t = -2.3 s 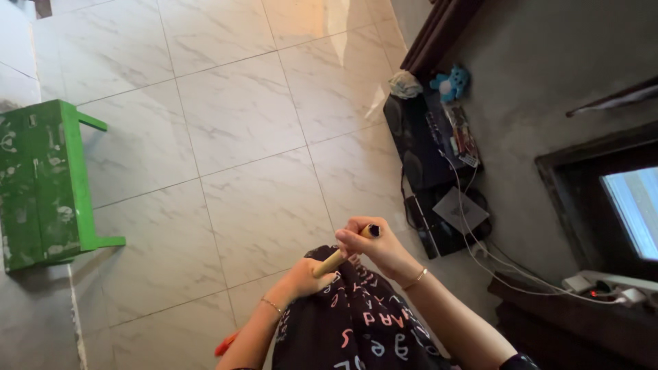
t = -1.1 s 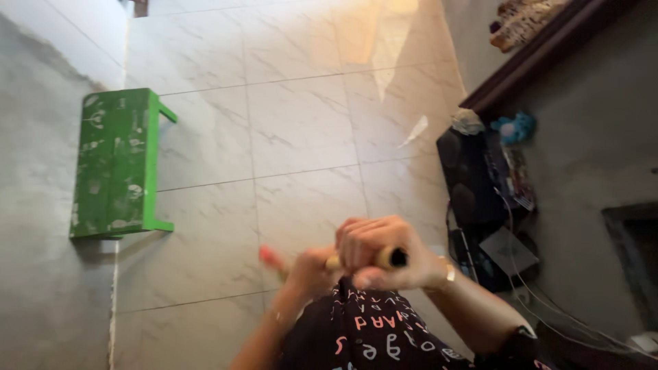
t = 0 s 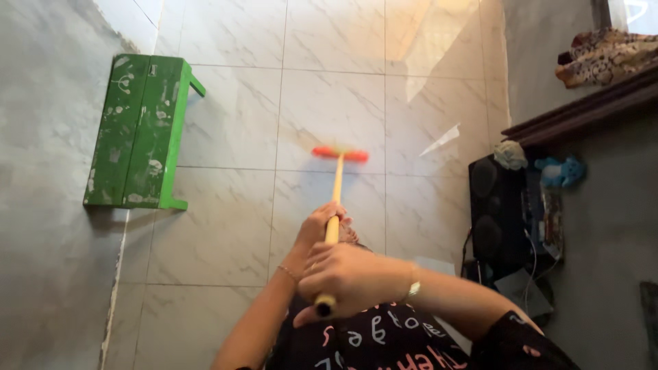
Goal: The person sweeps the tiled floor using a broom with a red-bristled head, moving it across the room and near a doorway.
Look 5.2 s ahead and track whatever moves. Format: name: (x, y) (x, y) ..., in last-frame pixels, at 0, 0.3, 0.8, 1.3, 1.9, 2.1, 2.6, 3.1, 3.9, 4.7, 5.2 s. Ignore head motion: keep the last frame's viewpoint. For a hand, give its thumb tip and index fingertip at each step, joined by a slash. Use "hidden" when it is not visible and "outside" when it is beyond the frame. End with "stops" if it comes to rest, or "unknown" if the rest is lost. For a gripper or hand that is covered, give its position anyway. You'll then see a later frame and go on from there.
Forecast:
broom with red bristles and wooden handle: (336, 195) (321, 216) (336, 199) (359, 130) (254, 152) (252, 139) (286, 88) (229, 95) (317, 66) (422, 92) (420, 59)
left hand: (349, 222)/(344, 219) (336, 227)/(331, 224) (347, 213)/(341, 212) (362, 169)/(354, 164) (270, 177)/(271, 176) (268, 165)/(270, 163) (294, 128)/(287, 129) (259, 130)/(258, 129) (323, 109)/(314, 108) (382, 105)/(399, 116) (415, 115)/(407, 112)
right hand: (311, 327)/(333, 301) (341, 214)/(358, 215) (350, 177)/(364, 187) (314, 226)/(320, 219) (252, 106)/(263, 123) (244, 96)/(259, 114) (209, 146)/(222, 148) (191, 46)/(218, 71) (243, 102)/(259, 106) (399, 58)/(416, 77) (400, 69)/(414, 81)

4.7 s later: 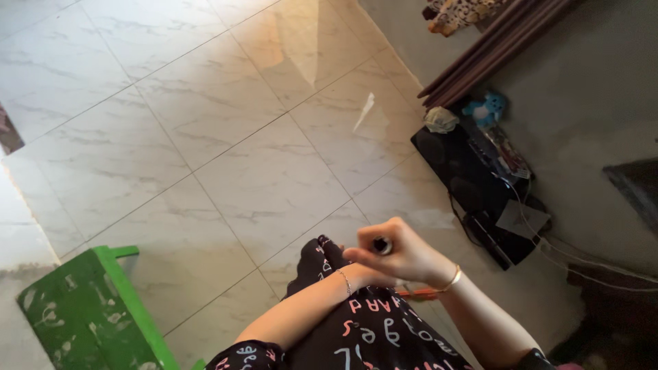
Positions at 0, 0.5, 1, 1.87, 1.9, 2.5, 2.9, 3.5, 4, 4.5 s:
broom with red bristles and wooden handle: (382, 247) (343, 175) (378, 174) (314, 77) (310, 76) (259, 147) (244, 125) (229, 78) (252, 116) (260, 31)
left hand: (348, 262)/(371, 265) (364, 201)/(356, 203) (411, 218)/(416, 213) (336, 123)/(329, 118) (331, 121)/(325, 115) (276, 170)/(276, 169) (270, 142)/(273, 141) (262, 113)/(254, 117) (269, 139)/(271, 141) (288, 72)/(280, 78)
right hand: (348, 255)/(377, 261) (350, 248)/(372, 252) (448, 230)/(466, 247) (317, 130)/(330, 133) (311, 135)/(325, 137) (255, 85)/(263, 102) (217, 81)/(237, 97) (215, 156)/(236, 145) (234, 43)/(259, 63) (250, 58)/(273, 54)

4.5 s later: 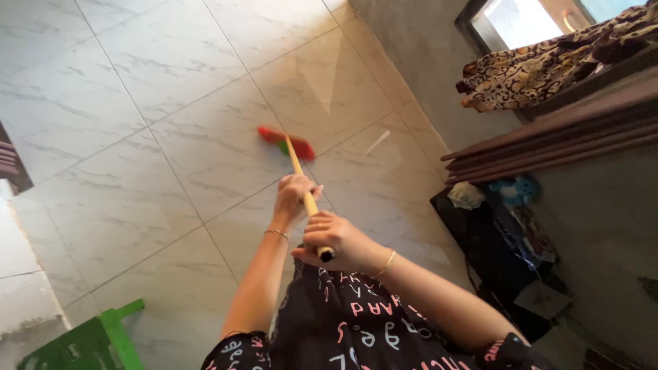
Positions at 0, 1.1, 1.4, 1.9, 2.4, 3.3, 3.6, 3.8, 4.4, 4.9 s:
broom with red bristles and wooden handle: (300, 175) (450, 226) (373, 120) (357, 81) (435, 112) (399, 5) (498, 21) (513, 30) outside outside
left hand: (322, 191)/(313, 197) (441, 242)/(449, 236) (389, 164)/(388, 164) (377, 126)/(368, 126) (441, 148)/(449, 140) (428, 54)/(418, 59) (489, 84)/(498, 77) (497, 74)/(499, 70) (411, 37)/(402, 34) (509, 57)/(497, 56)
right hand: (296, 254)/(322, 250) (442, 201)/(455, 221) (409, 140)/(413, 155) (386, 133)/(393, 135) (410, 60)/(419, 68) (455, 13)/(462, 19) outside outside (440, 17)/(442, 18) outside

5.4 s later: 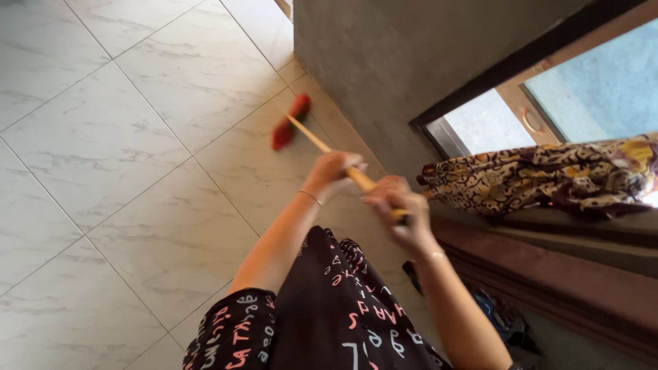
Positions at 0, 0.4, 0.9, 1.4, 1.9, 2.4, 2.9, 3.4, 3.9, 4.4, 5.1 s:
broom with red bristles and wooden handle: (326, 150) (270, 143) (235, 281) (192, 204) (155, 230) (228, 287) (166, 222) (87, 354) outside (91, 367) outside
left hand: (363, 168)/(353, 173) (324, 153)/(310, 153) (258, 273)/(253, 275) (241, 195)/(238, 203) (222, 204)/(216, 215) (247, 262)/(246, 268) (212, 198)/(212, 210) (169, 297)/(164, 303) outside (147, 327)/(142, 336) outside
right hand: (374, 197)/(378, 211) (328, 191)/(341, 196) (207, 258)/(221, 265) (204, 305)/(232, 278) (200, 336)/(206, 294) (195, 277)/(212, 263) (210, 305)/(219, 278) outside outside outside outside

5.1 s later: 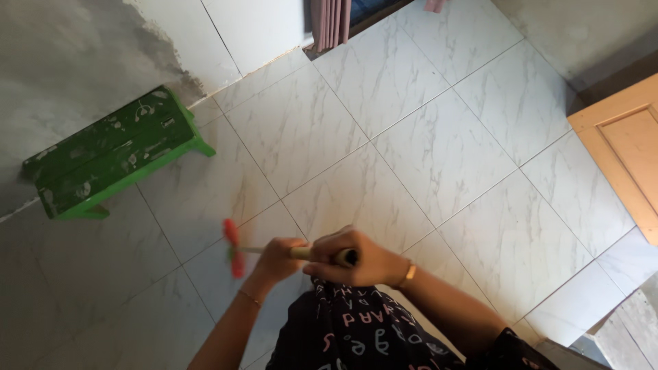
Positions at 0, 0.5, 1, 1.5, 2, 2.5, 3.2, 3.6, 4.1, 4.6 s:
broom with red bristles and wooden handle: (294, 252) (369, 209) (349, 171) (232, 171) (318, 153) (258, 108) (289, 120) (312, 119) (255, 86) (334, 68)
left hand: (311, 251)/(305, 257) (387, 233)/(377, 234) (283, 188)/(291, 187) (255, 186)/(253, 188) (325, 180)/(318, 179) (304, 152)/(296, 153) (314, 159)/(308, 153) (316, 147)/(316, 140) (279, 109)/(273, 111) (360, 109)/(351, 111)
right hand: (312, 279)/(333, 282) (341, 261)/(366, 268) (276, 211)/(290, 206) (232, 163)/(241, 171) (233, 182)/(244, 184) (218, 123)/(240, 132) (223, 135)/(237, 146) (222, 155)/(235, 152) (268, 66)/(273, 75) (301, 49)/(314, 58)

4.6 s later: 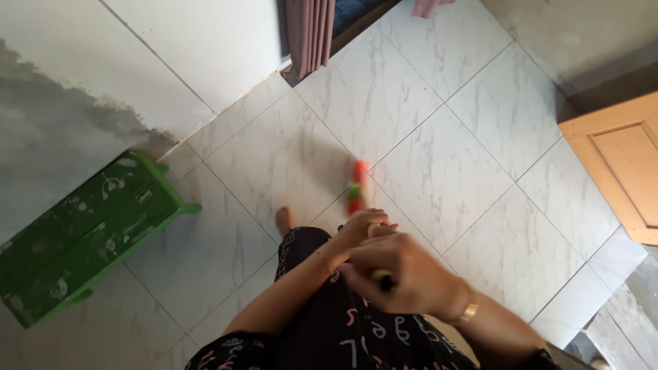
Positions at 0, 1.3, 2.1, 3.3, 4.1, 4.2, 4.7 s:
broom with red bristles and wooden handle: (367, 218) (322, 126) (296, 94) (410, 57) (499, 125) (500, 127) (490, 46)
left hand: (388, 229)/(377, 232) (341, 173)/(337, 174) (309, 121)/(305, 120) (401, 106)/(383, 104) (473, 151)/(467, 147) (470, 151)/(469, 145) (468, 89)/(457, 84)
right hand: (351, 270)/(371, 283) (300, 135)/(303, 148) (292, 92)/(308, 111) (431, 19)/(451, 42) (428, 110)/(432, 112) (423, 112)/(424, 110) (542, 23)/(557, 41)

